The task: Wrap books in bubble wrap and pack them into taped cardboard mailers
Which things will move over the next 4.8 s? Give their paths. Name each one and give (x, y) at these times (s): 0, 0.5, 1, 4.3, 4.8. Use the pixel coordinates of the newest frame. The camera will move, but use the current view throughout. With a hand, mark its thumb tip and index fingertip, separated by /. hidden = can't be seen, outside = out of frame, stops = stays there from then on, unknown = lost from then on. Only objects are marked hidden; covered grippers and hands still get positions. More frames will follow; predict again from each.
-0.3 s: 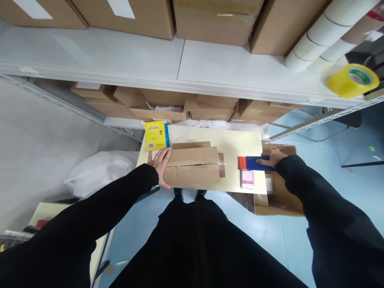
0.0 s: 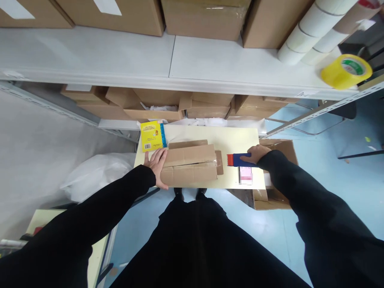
small brown cardboard box: (190, 163) (190, 163) (190, 163) (189, 179) (192, 174)
blue and orange tape dispenser: (241, 160) (219, 161) (240, 157) (224, 147) (224, 147)
left hand: (167, 187)/(168, 150) (168, 188)/(168, 151) (168, 188)/(168, 152) (139, 163)/(158, 151) (153, 162)/(151, 159)
right hand: (240, 159)/(249, 159) (218, 158)/(223, 155) (219, 166)/(223, 163) unknown

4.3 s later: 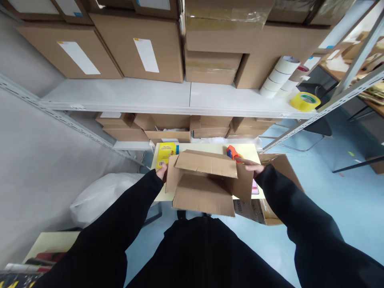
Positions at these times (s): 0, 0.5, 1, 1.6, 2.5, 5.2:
small brown cardboard box: (206, 182) (206, 182) (206, 181) (205, 177) (206, 179) (217, 184)
left hand: (170, 166)/(180, 159) (173, 170)/(171, 169) (178, 183)/(179, 179) (181, 191)/(187, 159) (175, 174)/(174, 173) (165, 165)/(157, 161)

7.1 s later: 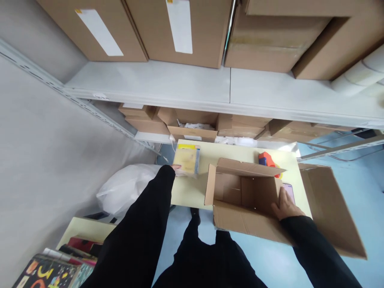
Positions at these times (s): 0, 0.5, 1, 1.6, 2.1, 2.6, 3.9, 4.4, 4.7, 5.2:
small brown cardboard box: (247, 197) (245, 194) (246, 195) (246, 208) (259, 224) (259, 224) (241, 190) (239, 187) (238, 189) (247, 194)
yellow book with blue edge: (187, 160) (180, 162) (170, 164) (314, 237) (381, 284) (316, 234) (274, 213) (276, 217) stops
right hand: (272, 201)/(280, 187) (272, 201)/(278, 186) (272, 199)/(277, 185) (272, 200)/(278, 180) (288, 193)/(287, 168) unknown

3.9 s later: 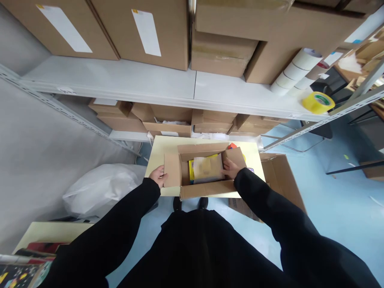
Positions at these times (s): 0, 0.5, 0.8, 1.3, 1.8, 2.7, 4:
left hand: (170, 174)/(168, 166) (166, 167)/(163, 158) (164, 167)/(163, 159) (169, 179)/(172, 165) (172, 189)/(175, 163) (180, 186)/(182, 172) (180, 171)/(175, 162)
right hand: (220, 173)/(220, 159) (245, 177)/(246, 168) (233, 176)/(233, 167) (233, 179)/(232, 166) (237, 189)/(234, 167) (224, 188)/(221, 170) (226, 167)/(228, 140)

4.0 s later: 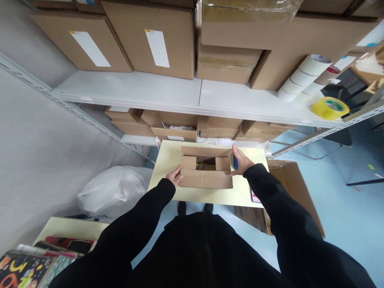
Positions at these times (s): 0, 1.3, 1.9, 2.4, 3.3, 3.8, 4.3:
blue and orange tape dispenser: (236, 162) (242, 158) (247, 147) (213, 165) (209, 168) (206, 167) (200, 166)
left hand: (184, 176)/(180, 166) (202, 189)/(199, 170) (200, 189)/(199, 169) (197, 186)/(197, 168) (200, 156)/(200, 159) (195, 153)/(197, 159) (187, 159)/(187, 160)
right hand: (230, 174)/(233, 146) (234, 166)/(239, 165) (253, 152)/(250, 155) (228, 160)/(220, 162) (219, 162)/(220, 168) (217, 162)/(218, 167) (211, 162)/(216, 167)

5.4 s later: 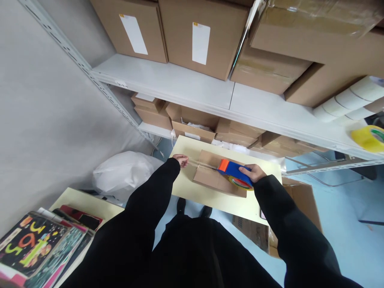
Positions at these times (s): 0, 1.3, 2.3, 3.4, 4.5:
blue and orange tape dispenser: (236, 174) (234, 174) hidden (260, 196) (254, 182)
left hand: (190, 158)/(187, 159) (209, 189)/(205, 159) (206, 188)/(206, 160) (204, 192)/(206, 161) (198, 184)/(195, 166)

